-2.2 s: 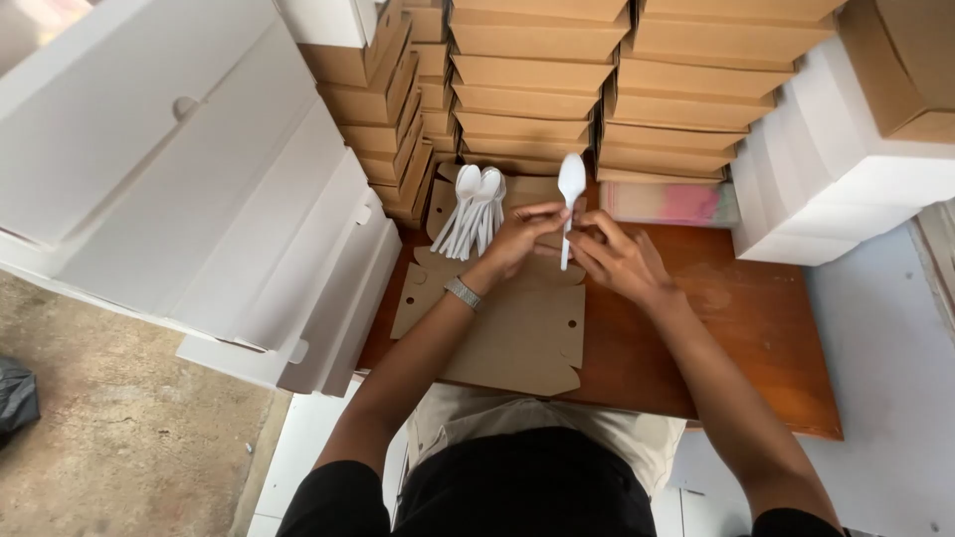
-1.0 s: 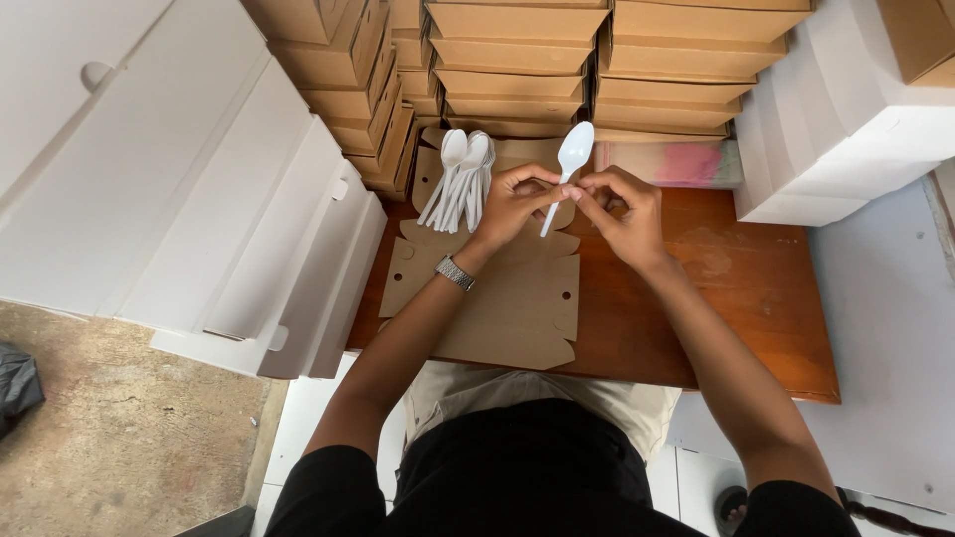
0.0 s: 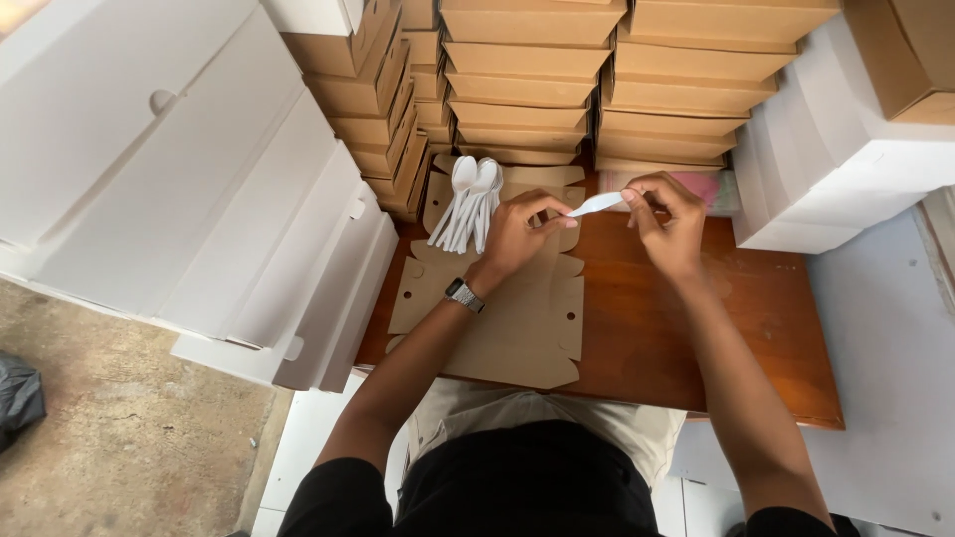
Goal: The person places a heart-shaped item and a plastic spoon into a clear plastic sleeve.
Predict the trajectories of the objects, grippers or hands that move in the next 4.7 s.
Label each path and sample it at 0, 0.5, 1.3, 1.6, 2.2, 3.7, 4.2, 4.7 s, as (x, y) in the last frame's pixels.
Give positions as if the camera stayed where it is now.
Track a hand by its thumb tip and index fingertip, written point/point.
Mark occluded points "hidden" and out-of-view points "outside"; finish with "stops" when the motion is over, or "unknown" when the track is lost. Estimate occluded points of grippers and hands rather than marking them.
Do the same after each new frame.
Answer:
white plastic spoon: (575, 212) (573, 220) (587, 227) (587, 226) (535, 186) hidden hidden hidden
left hand: (576, 222)/(572, 213) (569, 227)/(571, 221) (589, 238)/(585, 230) (587, 240)/(582, 231) (536, 195)/(535, 189) (573, 239)/(564, 240) (578, 243)/(565, 247) (586, 247)/(570, 256)
right hand: (628, 189)/(625, 192) (626, 199)/(623, 200) (651, 177)/(650, 188) (628, 185)/(627, 184) (615, 195)/(610, 204) unknown

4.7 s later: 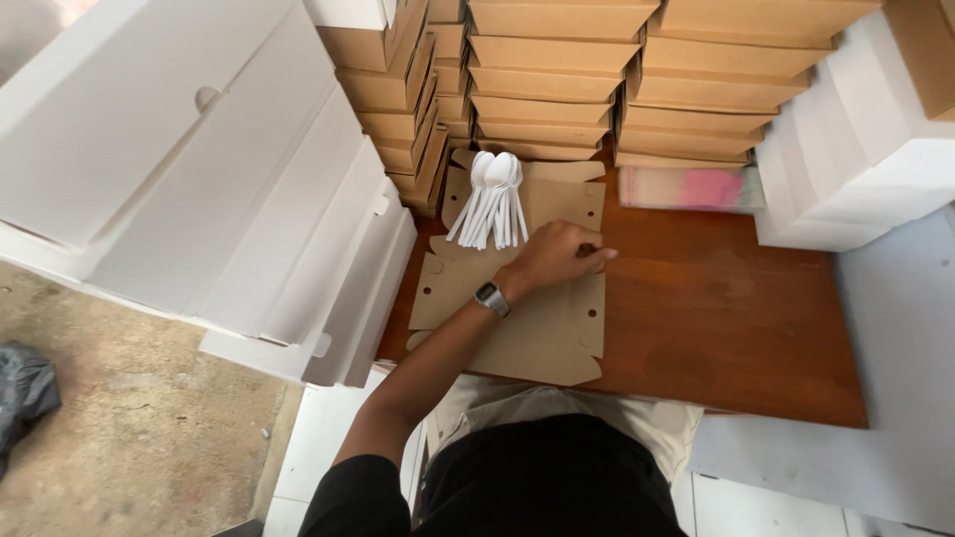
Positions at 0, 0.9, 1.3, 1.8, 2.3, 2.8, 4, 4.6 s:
white plastic spoon: hidden (575, 199) (575, 196) (586, 206) (595, 210) (525, 155) (468, 187) hidden
left hand: (610, 254)/(592, 262) (586, 204)/(587, 209) (582, 188)/(594, 192) (594, 207)/(590, 233) (601, 218)/(602, 239) (521, 159)/(530, 157) (480, 196)/(467, 188) (604, 247)/(586, 206)
right hand: (794, 426)/(831, 366) (586, 224)/(589, 221) (577, 228)/(580, 215) (600, 212)/(602, 232) (620, 199)/(611, 219) (613, 204)/(600, 225) (591, 220)/(589, 246) (771, 377)/(780, 343)

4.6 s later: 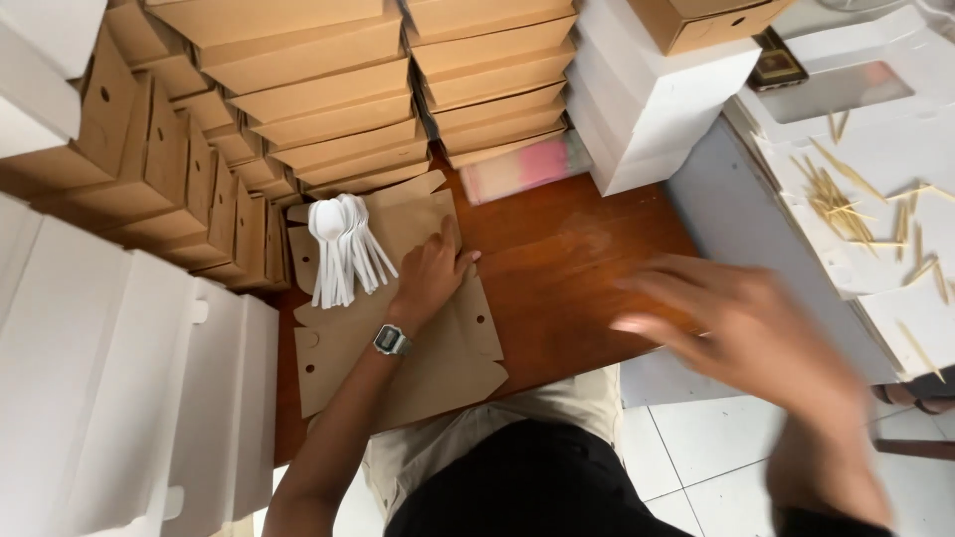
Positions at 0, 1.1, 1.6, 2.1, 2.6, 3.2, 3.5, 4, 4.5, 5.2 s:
plain clear plastic sleeve: hidden hidden hidden hidden hidden hidden (515, 166) (508, 178) (477, 199) (470, 232)
left hand: (479, 251)/(450, 218) (487, 250)/(461, 223) (486, 249)/(459, 218) (476, 249)/(451, 219) (476, 248)/(454, 222) (469, 240)/(467, 234) (464, 238)/(465, 237) (469, 229)/(453, 192) (480, 244)/(484, 232) (470, 243)/(469, 218)
right hand: (622, 334)/(623, 299) (829, 153)/(845, 163) (850, 194)/(838, 169) unknown

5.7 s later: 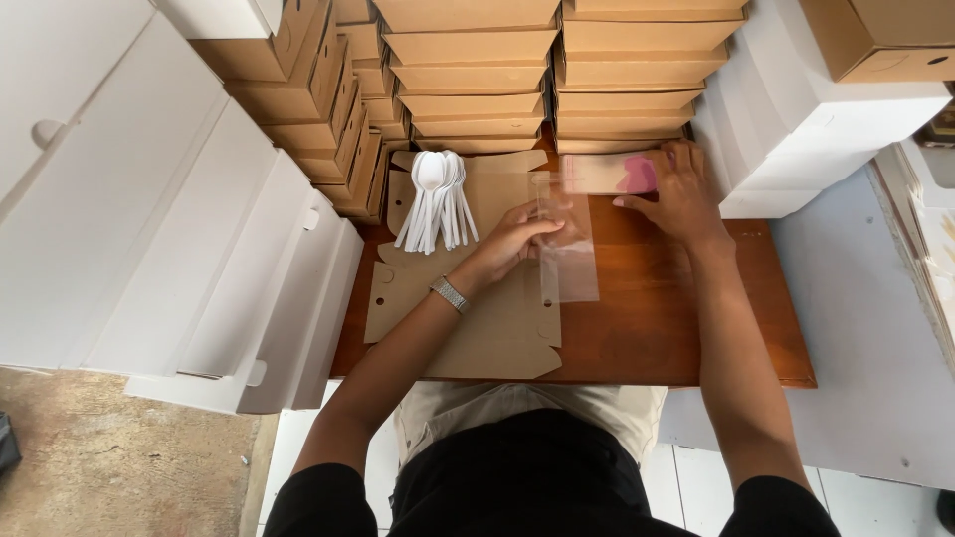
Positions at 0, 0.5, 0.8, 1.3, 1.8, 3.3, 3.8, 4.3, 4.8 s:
plain clear plastic sleeve: (566, 237) (576, 264) (573, 270) (593, 276) (608, 250) (597, 215) (578, 223) stops
clear sleeve with pink heart shape: (619, 175) (619, 175) (619, 175) (619, 175) (619, 175) (616, 172) (613, 172) (608, 146) (520, 215)
left hand: (561, 223)/(565, 204) (583, 260)/(571, 200) (581, 261)/(582, 203) (589, 277)/(580, 249) (582, 266)/(576, 241) (587, 272)/(586, 232) (583, 262)/(586, 224) (558, 219)/(561, 195) (503, 174)/(520, 169)
right hand: (622, 206)/(646, 163) (619, 189)/(622, 177) (590, 205)/(593, 205) (603, 194)/(615, 200) (578, 263)/(575, 252) (616, 193)/(617, 184) (618, 181)/(621, 179) (635, 155)/(637, 139) (546, 233)/(543, 193)

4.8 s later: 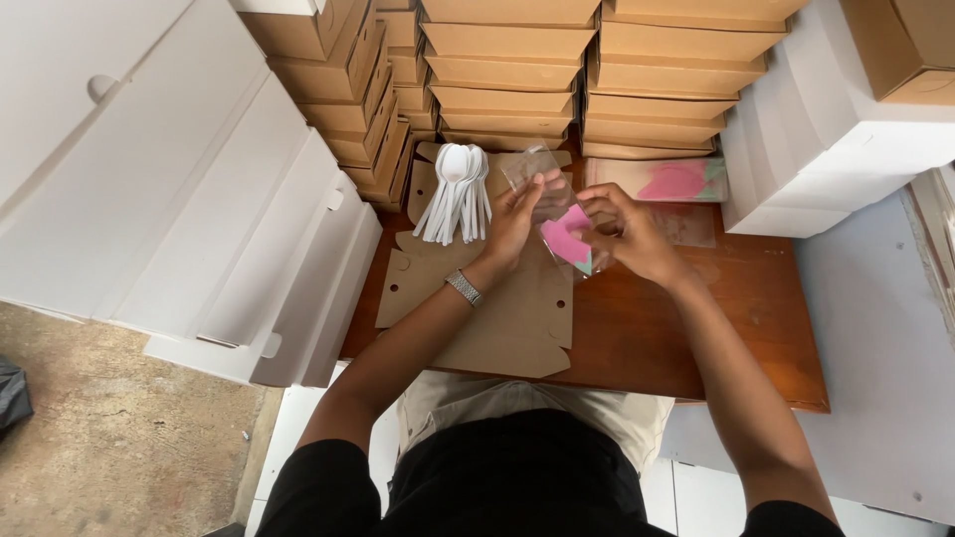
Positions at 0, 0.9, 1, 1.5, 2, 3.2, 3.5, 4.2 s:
white plastic spoon: hidden hidden hidden (458, 187) (468, 184) (670, 141) (695, 139) (632, 174)
clear sleeve with pink heart shape: (557, 216) (558, 257) (554, 272) (535, 322) (540, 321) (548, 234) (558, 254) (566, 257)
left hand: (540, 174)/(557, 170) (583, 228)/(592, 224) (588, 252)/(598, 243) (564, 326)/(576, 328) (570, 326)/(574, 331) (571, 211)/(563, 203) (585, 244)/(581, 228) (588, 240)/(593, 216)
right hand: (579, 237)/(579, 196) (605, 198)/(600, 214) (599, 226)/(601, 215) (460, 179)/(491, 200) (472, 189)/(476, 197) (659, 164)/(669, 147) (673, 157)/(706, 134) (629, 180)/(654, 139)

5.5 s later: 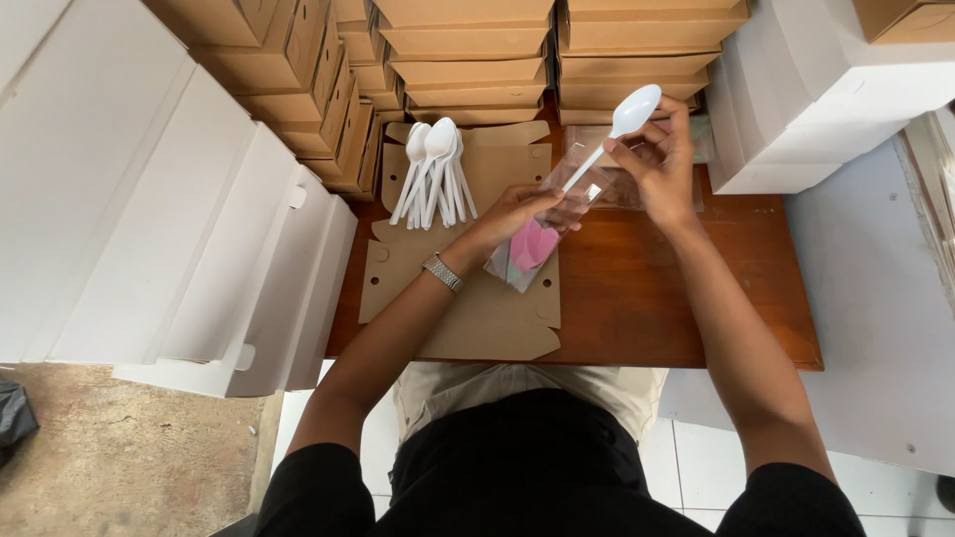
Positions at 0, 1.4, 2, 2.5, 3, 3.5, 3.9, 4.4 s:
white plastic spoon: (613, 136) (620, 136) (615, 144) (589, 150) (570, 181) (691, 71) (682, 102) (622, 130)
clear sleeve with pink heart shape: (548, 221) (543, 210) (527, 206) (532, 211) (536, 221) (541, 207) (535, 211) (546, 213)
left hand: (563, 192)/(584, 194) (562, 200)/(565, 169) (549, 187)/(544, 156) (556, 192)/(558, 176) (558, 196)/(560, 182) (547, 187)/(555, 177) (557, 197)/(548, 172) (568, 206)/(566, 180)
right hand: (604, 144)/(644, 105) (622, 134)/(626, 121) (625, 136)/(634, 127) (622, 131)/(616, 133) (581, 165)/(583, 163) (700, 93)/(708, 97) (634, 130)/(646, 116) (603, 141)/(638, 102)

